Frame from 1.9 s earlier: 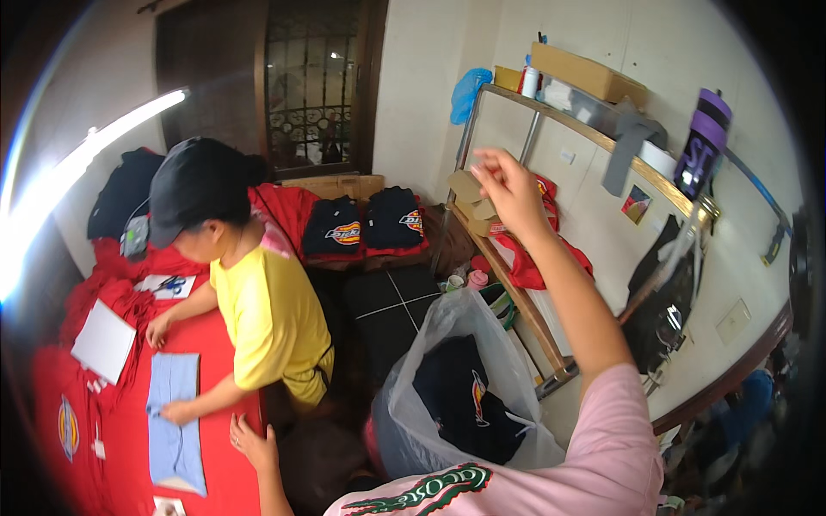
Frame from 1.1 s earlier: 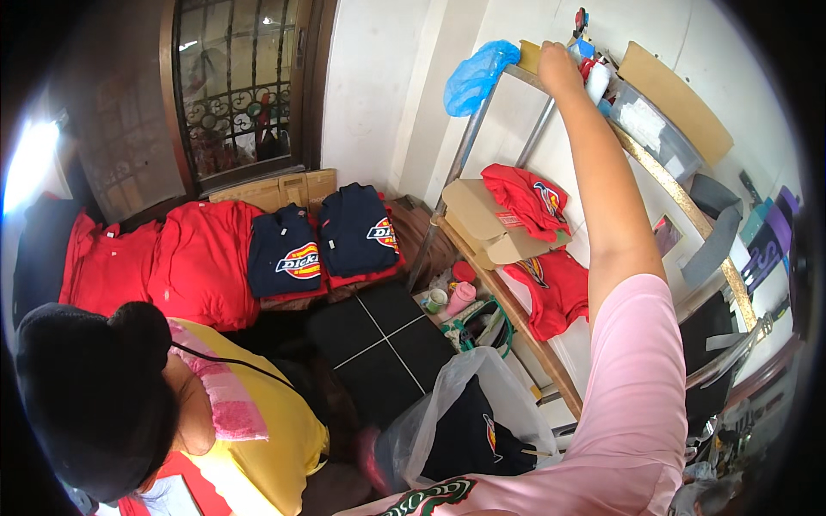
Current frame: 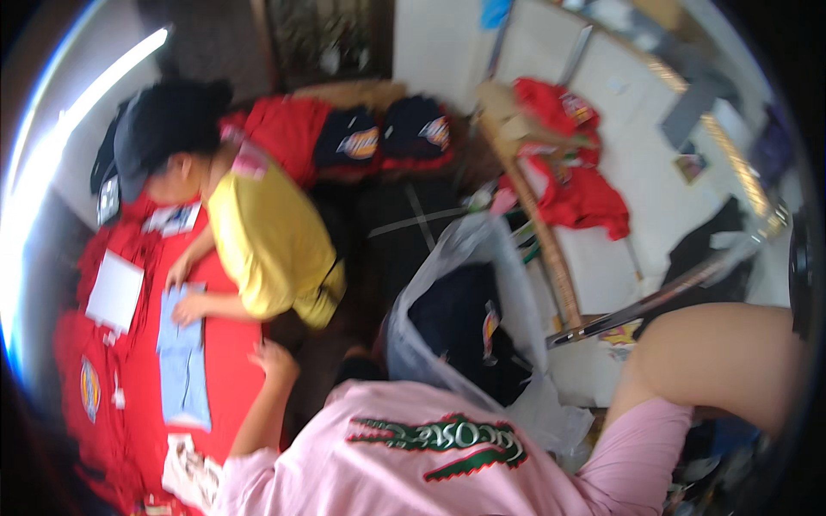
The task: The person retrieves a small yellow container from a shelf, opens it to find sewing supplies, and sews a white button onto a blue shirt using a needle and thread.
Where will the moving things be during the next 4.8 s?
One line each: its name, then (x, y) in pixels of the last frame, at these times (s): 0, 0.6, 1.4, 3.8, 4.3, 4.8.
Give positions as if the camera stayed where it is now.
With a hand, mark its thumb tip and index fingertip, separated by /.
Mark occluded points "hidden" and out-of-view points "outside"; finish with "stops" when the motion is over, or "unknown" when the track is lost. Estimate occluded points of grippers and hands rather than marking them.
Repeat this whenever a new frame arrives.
blue cup holding scissors and toothbrush: outside outside outside (436, 208) (431, 192) (431, 192)
yellow plastic container: outside outside outside outside outside (570, 2)
left hand: (303, 364)/(278, 343) (517, 42)/(505, 40) outside (450, 242)/(426, 216) outside (576, 4)/outside

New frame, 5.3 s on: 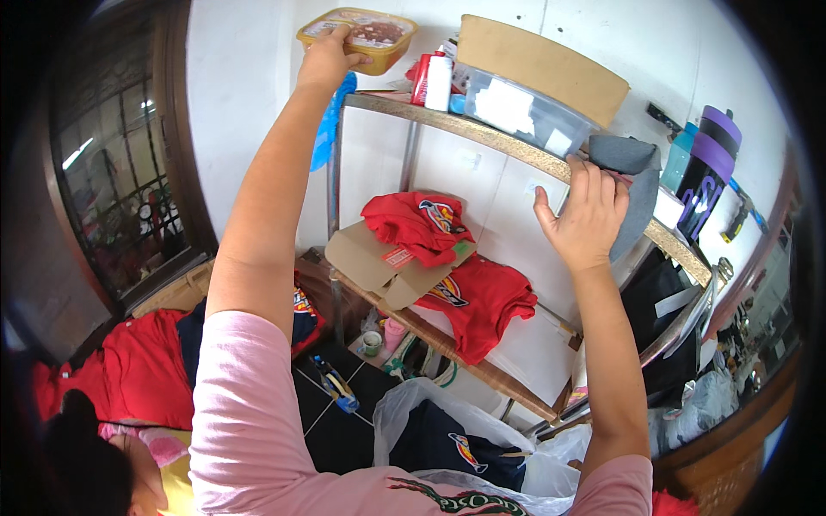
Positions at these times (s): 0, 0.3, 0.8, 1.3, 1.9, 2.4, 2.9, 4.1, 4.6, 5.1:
yellow plastic container: (368, 57) (313, 61) outside hidden hidden hidden hidden hidden hidden hidden
yellow container lid with printed label: (359, 28) (301, 22) outside hidden hidden hidden hidden hidden hidden hidden
left hand: (368, 61)/(351, 38) (309, 66)/(288, 34) outside unknown
right hand: (545, 189)/(574, 159) (548, 184)/(572, 157) outside unknown

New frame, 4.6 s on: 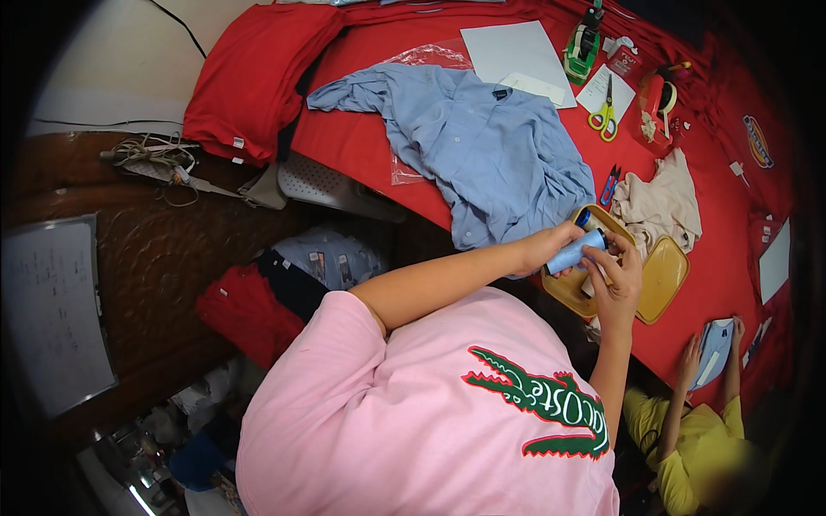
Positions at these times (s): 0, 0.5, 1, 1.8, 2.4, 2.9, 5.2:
light blue thread spool: (576, 253) (565, 271) (559, 286) (554, 291) (576, 292) (587, 263) (587, 263)
needle and thread: hidden hidden hidden hidden hidden (626, 291) (466, 123)
left hand: (580, 230)/(587, 259) (577, 255)/(575, 277) (573, 273)/(564, 291) (549, 313)/(555, 297) (566, 314)/(578, 299) (578, 269)/(580, 245) (435, 23)/(443, 24)
right hand: (592, 264)/(592, 252) (582, 281)/(585, 271) (576, 295)/(579, 288) (568, 299)/(574, 289) (581, 309)/(585, 300) (645, 295)/(642, 288) (524, 197)/(513, 199)

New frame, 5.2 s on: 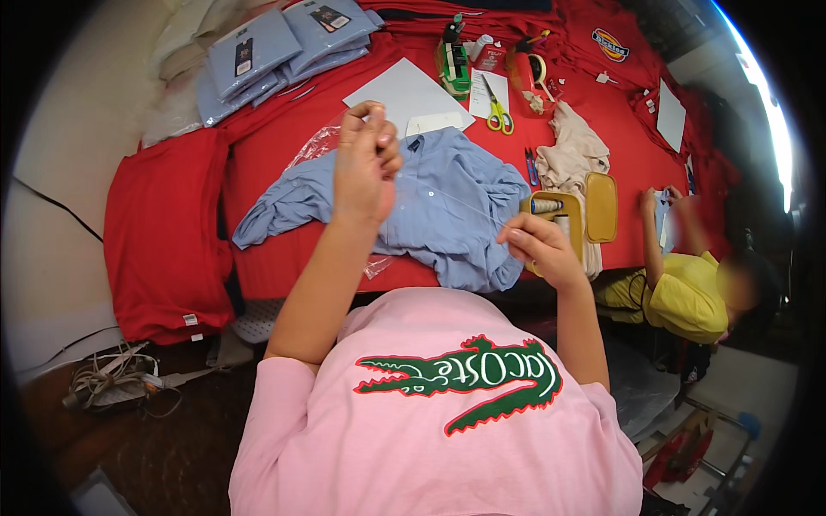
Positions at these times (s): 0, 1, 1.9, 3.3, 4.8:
needle and thread: (445, 196) (505, 207) (420, 237) (407, 223) (421, 217)
light blue button-up shirt: (432, 206) (432, 206) (432, 206) (414, 202) (411, 196)
left hand: (374, 111)/(380, 109) (357, 219)/(363, 215) (401, 238)/(407, 241) (397, 198)/(391, 193) (405, 209)/(409, 214)
right hand: (514, 229)/(502, 234) (610, 199)/(606, 183) (439, 241)/(436, 233) (407, 228)/(408, 221) (426, 222)/(428, 215)

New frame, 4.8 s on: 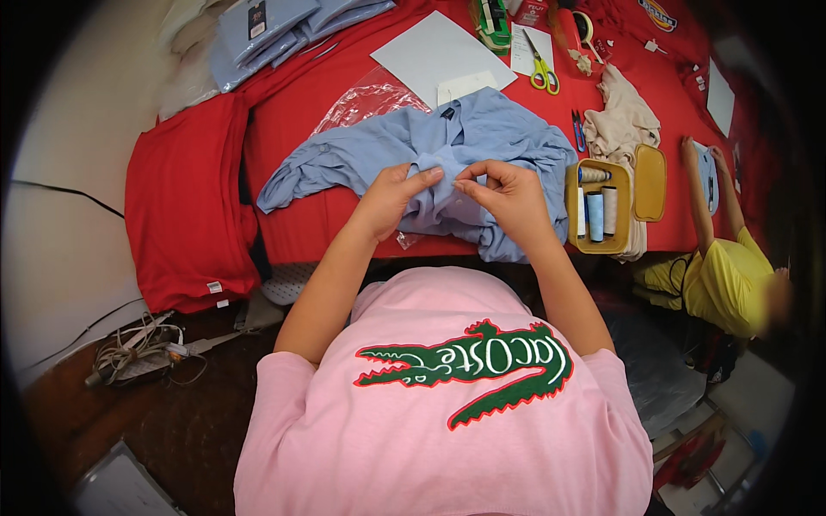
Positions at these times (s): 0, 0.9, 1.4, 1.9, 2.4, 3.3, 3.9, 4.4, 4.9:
needle and thread: (456, 182) (469, 172) (450, 149) (417, 175) (448, 178) (451, 180) (456, 182) (462, 159) (440, 204)
light blue button-up shirt: (445, 157) (431, 164) (426, 170) (424, 186) (435, 178) (434, 177) (439, 176) (434, 177) (440, 170)
left hand: (438, 172)/(443, 177) (442, 195)/(437, 186) (432, 194)/(429, 186) (428, 213)/(426, 206) (435, 205)/(431, 205) (439, 206)/(437, 204) (443, 206)/(442, 207) (441, 199)/(441, 204) (438, 202)/(436, 207)
right hand: (461, 187)/(463, 180) (481, 168)/(471, 172) (472, 139)/(461, 131) (422, 175)/(420, 175) (457, 190)/(452, 192) (464, 192)/(450, 193) (468, 196)/(456, 196) (471, 161)/(468, 150) (451, 211)/(452, 204)

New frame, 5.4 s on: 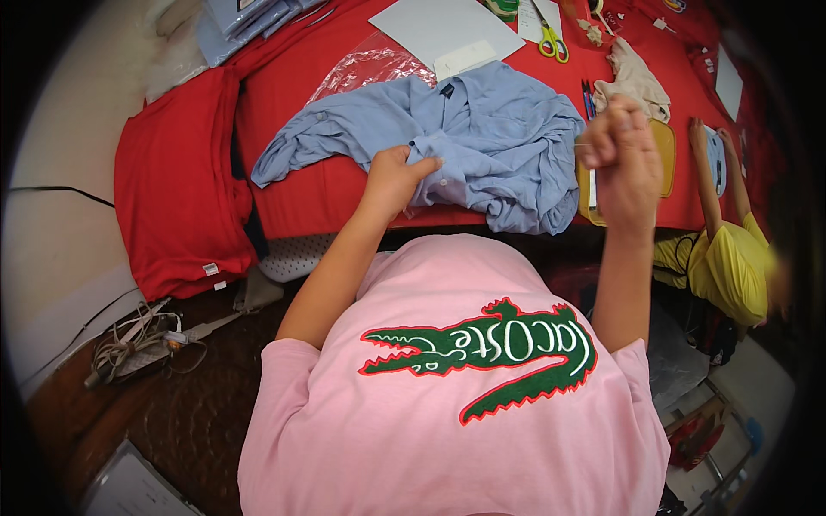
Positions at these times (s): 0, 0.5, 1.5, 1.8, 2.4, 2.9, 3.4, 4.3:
needle and thread: (580, 147) (748, 258) (449, 161) (449, 156) (443, 148) (434, 132) (457, 161) (670, 102)
light blue button-up shirt: (445, 142) (456, 139) (447, 128) (451, 126) (449, 122) (439, 127) (448, 127) (453, 137)
left hand: (439, 160)/(433, 166) (429, 157)/(423, 161) (438, 160)/(429, 164) (439, 157)/(433, 160) (440, 161)/(429, 157) (425, 188)/(442, 169) (440, 192)/(456, 170) (448, 195)/(451, 183)

